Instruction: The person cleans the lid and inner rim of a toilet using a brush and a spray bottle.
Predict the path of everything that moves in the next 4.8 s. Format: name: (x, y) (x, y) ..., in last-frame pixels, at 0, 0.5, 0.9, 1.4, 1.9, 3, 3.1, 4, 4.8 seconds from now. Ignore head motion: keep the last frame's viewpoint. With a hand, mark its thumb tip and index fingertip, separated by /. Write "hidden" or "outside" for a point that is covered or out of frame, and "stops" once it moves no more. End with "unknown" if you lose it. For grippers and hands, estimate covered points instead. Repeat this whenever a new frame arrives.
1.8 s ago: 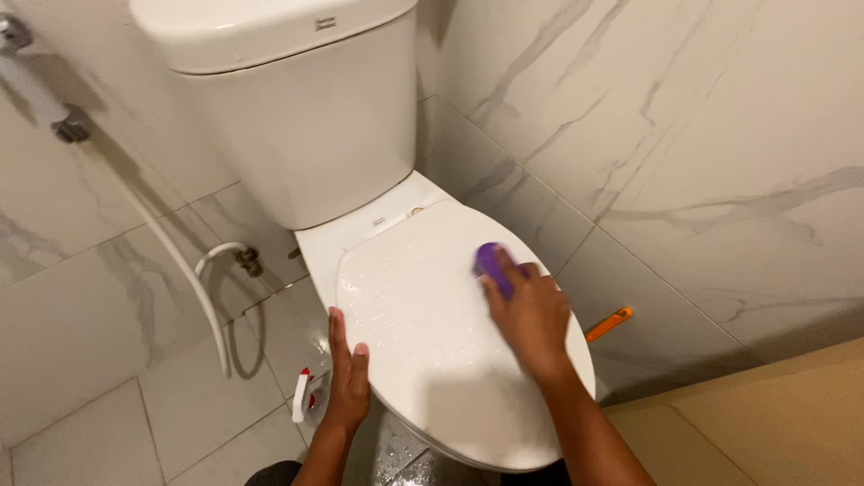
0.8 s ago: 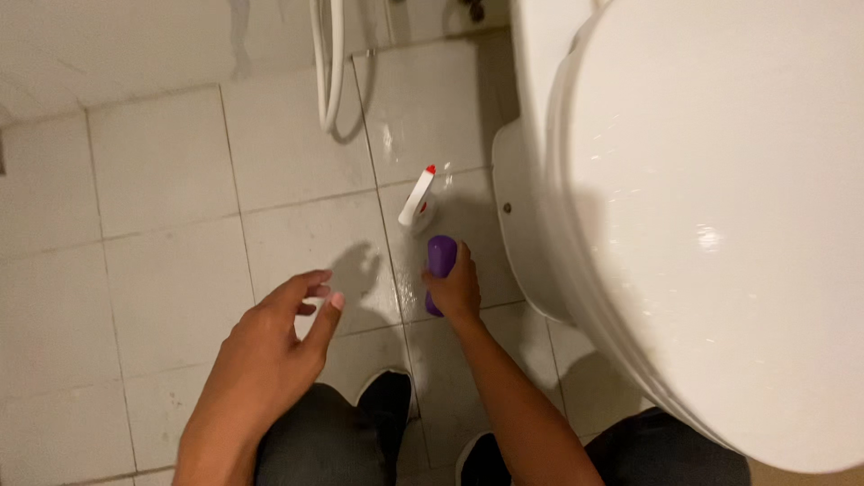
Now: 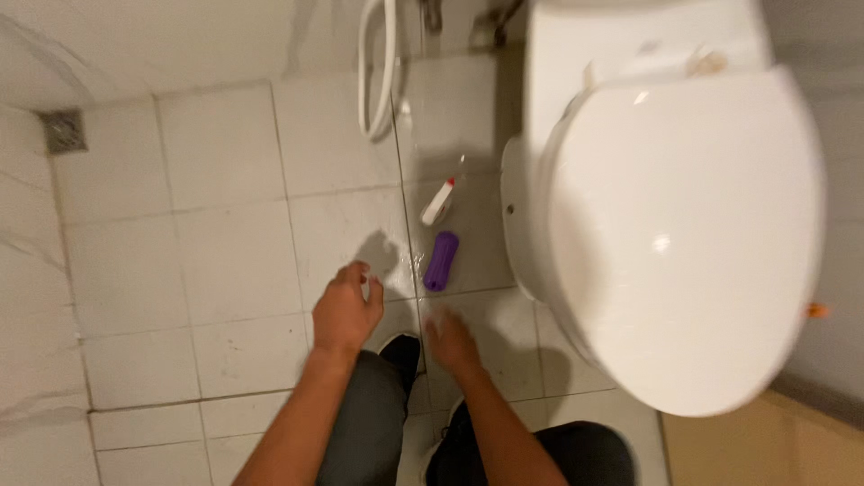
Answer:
white bidet sprayer with hose: outside outside outside outside outside (740, 442) (670, 439) (594, 364) (586, 382)
left hand: (376, 279)/(368, 272) (315, 481)/(311, 446) (214, 318)/(228, 297) unknown

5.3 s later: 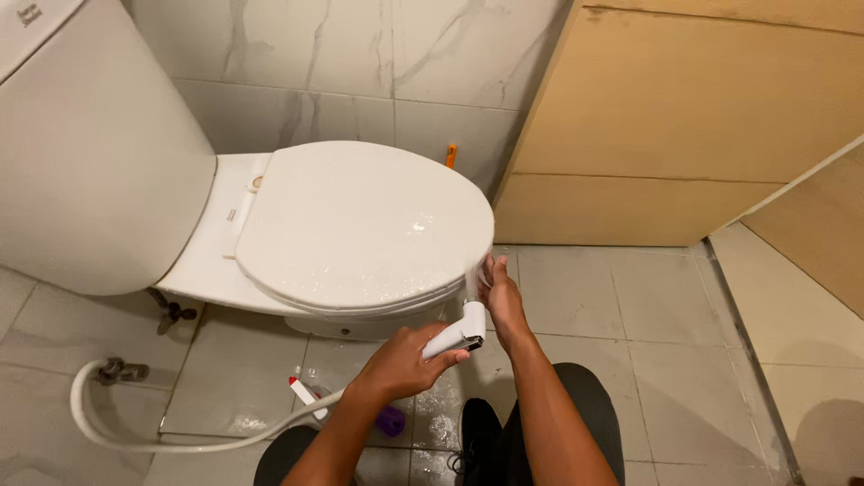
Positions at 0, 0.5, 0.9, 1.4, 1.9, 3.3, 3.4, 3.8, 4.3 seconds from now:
white bidet sprayer with hose: (456, 333) (424, 349) (410, 346) (385, 344) (346, 356) (308, 317) (320, 316) (372, 338) (353, 347)
left hand: (463, 352)/(461, 337) (431, 369)/(425, 352) (418, 364)/(415, 350) (393, 363)/(393, 352) (359, 369)/(354, 368) (320, 331)/(324, 318) (330, 332)/(335, 320) (379, 358)/(381, 330) (364, 366)/(360, 352)
right hand: (503, 257)/(486, 253) (489, 257)/(477, 262) (480, 262)/(486, 256) (445, 275)/(457, 245) (444, 277)/(453, 248) (444, 273)/(453, 250) (448, 270)/(459, 248) (467, 265)/(477, 249) (453, 274)/(466, 253)

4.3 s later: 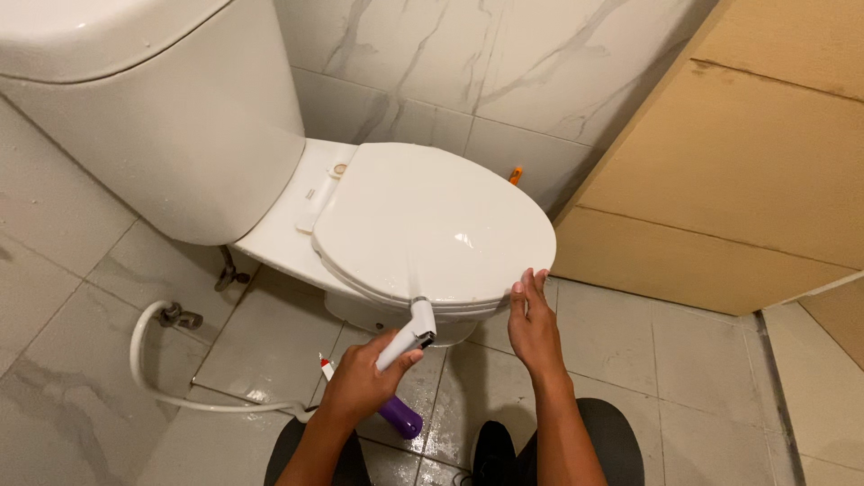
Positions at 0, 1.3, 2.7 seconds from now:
white bidet sprayer with hose: (409, 335) (427, 316) (483, 339)
left hand: (417, 355)/(413, 341) (435, 331)/(435, 320) (489, 359)/(480, 351)
right hand: (517, 286)/(527, 270) (526, 284)/(532, 267) (578, 296)/(551, 289)

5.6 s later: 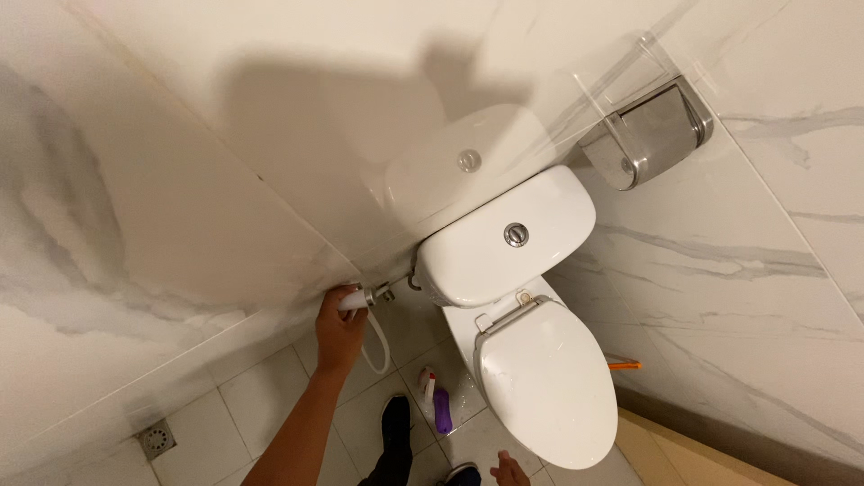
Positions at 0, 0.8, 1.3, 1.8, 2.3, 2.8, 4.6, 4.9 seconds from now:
white toilet lid: (547, 383) (547, 383) (547, 383) (547, 383) (547, 383) (547, 383) (547, 343) (554, 363)
left hand: (367, 305)/(357, 290) (383, 427)/(356, 384) outside outside outside (558, 481)/(548, 454) (495, 350)/(470, 326) (422, 365)/(425, 350)
right hand: (504, 452)/(493, 458) (533, 467)/(527, 469) unknown

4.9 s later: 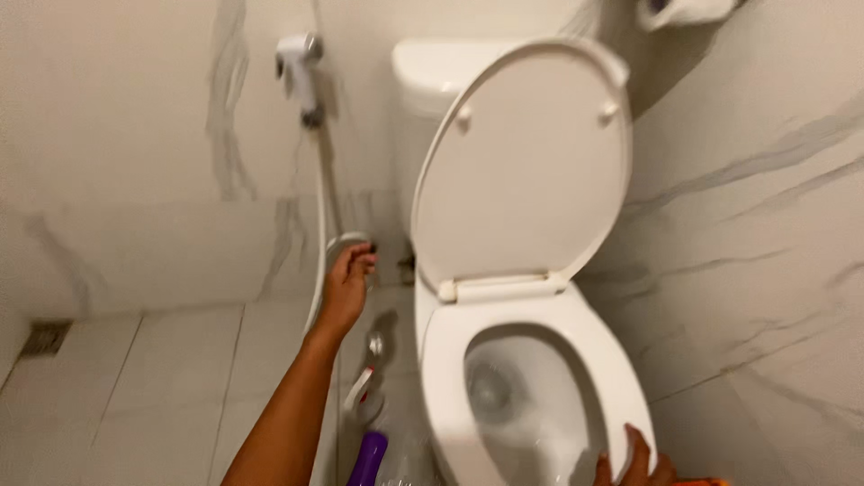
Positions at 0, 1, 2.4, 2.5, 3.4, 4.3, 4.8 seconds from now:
clear spray bottle with white and red trigger: (363, 397) (352, 393) (411, 437) (415, 439) (479, 386) (545, 345) (543, 339)
left hand: (358, 258)/(371, 247) (362, 388)/(362, 379) (442, 376)/(428, 400) (450, 379)/(441, 391) (506, 320)/(497, 314) (575, 289)/(561, 287) (564, 306)/(544, 311)
right hand: (599, 461)/(626, 430) (617, 464)/(643, 432) (603, 475)/(629, 436) (604, 475)/(629, 437) (603, 469)/(627, 432) (597, 459)/(624, 425) (605, 464)/(629, 431)

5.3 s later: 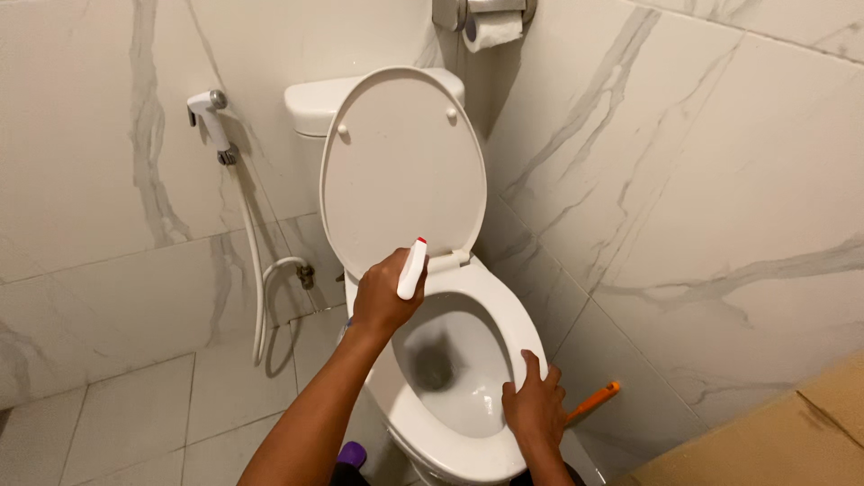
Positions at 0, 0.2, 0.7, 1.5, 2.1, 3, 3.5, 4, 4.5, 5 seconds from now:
purple scrub brush: (351, 456) (351, 456) (351, 456) (351, 456) (320, 466) (322, 447) (418, 332) (397, 229) (364, 237) (389, 228)
clear spray bottle with white and red trigger: (404, 283) (407, 300) (367, 309) (300, 417) outside stops
left hand: (422, 264)/(414, 271) (435, 291)/(430, 271) (388, 290)/(384, 282) (304, 396)/(291, 390) outside outside (289, 390)/(293, 388) (391, 304)/(356, 287) (399, 305)/(363, 282) (403, 304)/(365, 284)
right hand: (512, 384)/(526, 352) (510, 386)/(525, 353) (509, 384)/(525, 355) (492, 371)/(490, 350) (322, 474)/(329, 459) (312, 476)/(314, 441) (408, 348)/(455, 308) (382, 246)/(416, 207) (371, 256)/(362, 224) (396, 240)/(382, 222)

